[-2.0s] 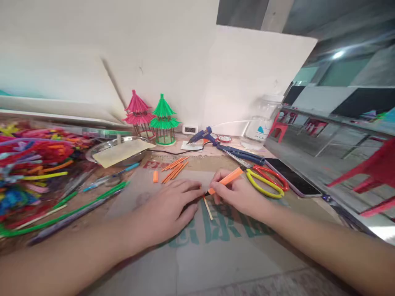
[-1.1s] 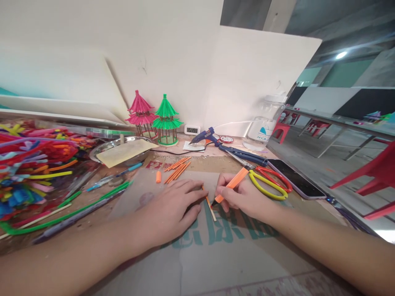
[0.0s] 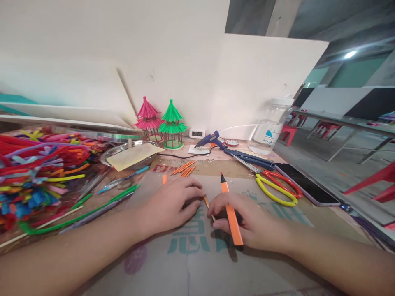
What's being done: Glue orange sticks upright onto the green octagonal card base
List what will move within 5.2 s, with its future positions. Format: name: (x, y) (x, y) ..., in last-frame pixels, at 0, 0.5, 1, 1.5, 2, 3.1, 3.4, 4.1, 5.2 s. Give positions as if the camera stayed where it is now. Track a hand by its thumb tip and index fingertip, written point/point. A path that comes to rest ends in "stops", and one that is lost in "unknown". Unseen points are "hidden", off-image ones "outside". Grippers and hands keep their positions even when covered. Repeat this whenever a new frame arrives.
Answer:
orange marker pen: (231, 214) (244, 187) (234, 188) (234, 187) (235, 193) (234, 186) stops
left hand: (199, 202)/(208, 201) (200, 203)/(212, 196) stops
right hand: (213, 224)/(216, 218) (224, 187)/(224, 193) (218, 190)/(222, 195) (217, 190)/(222, 196) (221, 200)/(227, 204) (217, 188)/(222, 195) (219, 194)/(224, 199) (220, 193)/(226, 198) (219, 196)/(226, 199)

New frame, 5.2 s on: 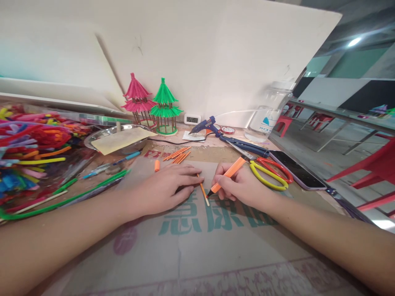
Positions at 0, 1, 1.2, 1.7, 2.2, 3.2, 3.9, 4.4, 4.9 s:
right hand: (211, 181)/(218, 184) (211, 185)/(218, 188) (213, 193)/(219, 193) (212, 192)/(219, 194) (211, 190)/(217, 192) (210, 184)/(218, 187) (211, 192)/(218, 193) (211, 180)/(217, 184) (211, 182)/(217, 186)

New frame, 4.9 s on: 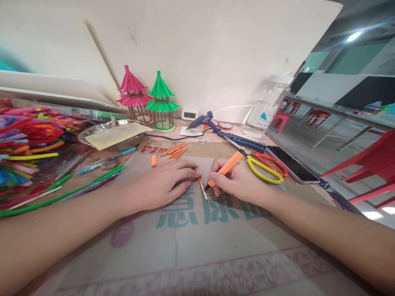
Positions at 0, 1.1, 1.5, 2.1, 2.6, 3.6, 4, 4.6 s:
right hand: (207, 176)/(214, 181) (207, 182)/(213, 186) (207, 179)/(213, 181) (208, 185)/(216, 186) (209, 184)/(215, 186) (209, 186)/(215, 187) (207, 180)/(215, 184) (207, 173)/(212, 177)

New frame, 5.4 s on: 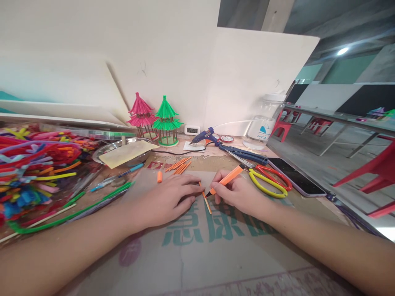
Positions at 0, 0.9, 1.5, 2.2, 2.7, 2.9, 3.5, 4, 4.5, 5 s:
orange marker pen: (226, 180) (226, 183) (226, 181) (226, 179) (225, 203) (222, 209) (237, 181) (233, 183) (220, 203) (220, 204)
thin wooden stick, partly coloured orange: (206, 201) (205, 200) (206, 199) (207, 200) (205, 201) (204, 202) (198, 203) (196, 203) (199, 200) (202, 199)
right hand: (210, 185)/(214, 190) (209, 190)/(216, 193) (211, 187)/(216, 191) (211, 184)/(215, 190) (208, 218)/(216, 207) (209, 222)/(215, 212) (222, 172)/(210, 182) (213, 184)/(216, 185) (202, 217)/(207, 205) (211, 213)/(206, 205)

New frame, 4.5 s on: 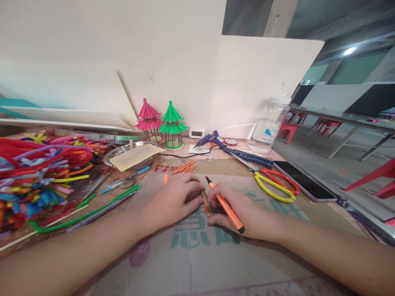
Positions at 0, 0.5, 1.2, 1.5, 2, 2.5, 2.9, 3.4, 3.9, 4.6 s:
orange marker pen: (226, 206) (226, 207) (227, 206) (237, 186) (240, 208) (234, 211) (237, 207) (238, 203) (243, 188) (235, 184)
left hand: (202, 199)/(206, 198) (200, 196)/(207, 197) (200, 197)/(209, 197) (200, 197)/(207, 196) (203, 196)/(209, 196) (204, 196)/(208, 199) (204, 197)/(212, 196) (203, 197)/(211, 195) stops
right hand: (209, 219)/(214, 208) (218, 216)/(213, 208) (215, 211)/(213, 204) (220, 189)/(212, 194) (219, 206)/(206, 205) (214, 213)/(206, 217) (218, 207)/(208, 207) (219, 201)/(210, 201) (232, 179)/(215, 189) (215, 186)/(223, 191)

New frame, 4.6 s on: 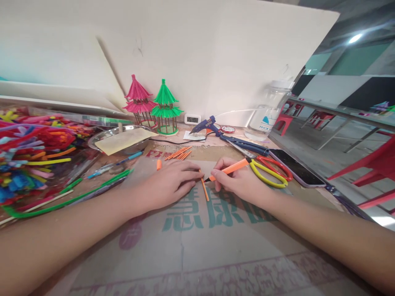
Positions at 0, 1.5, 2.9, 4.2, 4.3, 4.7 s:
orange marker pen: (229, 170) (229, 174) (230, 180) (227, 169) (227, 170) (227, 173)
right hand: (209, 172)/(217, 177) (209, 178)/(216, 183) (210, 187)/(219, 191) (210, 171)/(215, 177) (210, 173)/(216, 178) (211, 177)/(218, 182)

